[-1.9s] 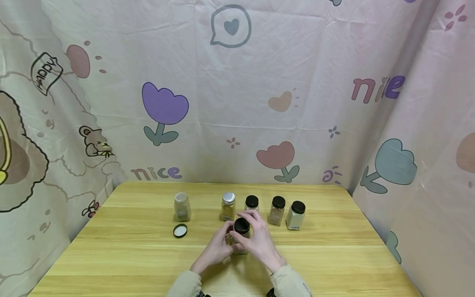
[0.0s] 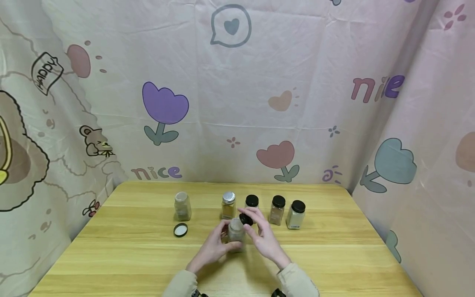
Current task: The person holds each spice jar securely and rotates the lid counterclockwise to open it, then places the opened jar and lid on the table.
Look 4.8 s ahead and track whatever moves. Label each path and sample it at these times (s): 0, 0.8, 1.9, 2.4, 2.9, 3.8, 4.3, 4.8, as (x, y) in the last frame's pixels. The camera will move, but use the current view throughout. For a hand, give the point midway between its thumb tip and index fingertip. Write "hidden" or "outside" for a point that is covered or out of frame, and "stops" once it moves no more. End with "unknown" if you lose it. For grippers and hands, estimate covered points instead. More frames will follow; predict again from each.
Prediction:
glass jar of gray spice: (236, 236) (218, 226) (207, 210) stops
black jar lid: (246, 219) (236, 222) (224, 225) (219, 227) (211, 229) (203, 230) stops
left hand: (234, 236) (213, 224) (200, 208) (196, 206) (186, 211) (184, 213) (185, 214) (189, 215)
right hand: (236, 219) (225, 224) (213, 228) (210, 229) (203, 232) (197, 233) (200, 237) (215, 233)

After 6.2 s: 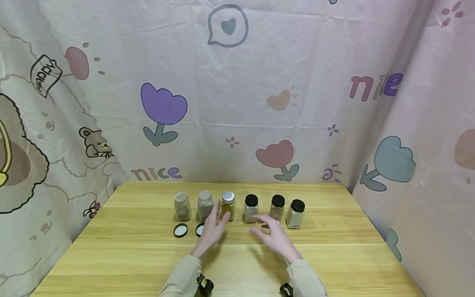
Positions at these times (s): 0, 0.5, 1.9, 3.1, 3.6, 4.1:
silver-lidded jar of yellow spice: (228, 206) (228, 207) (237, 229) (237, 234) stops
left hand: (219, 207) (219, 202) (232, 226) (235, 232) stops
right hand: (246, 225) (246, 224) (242, 224) (228, 229) stops

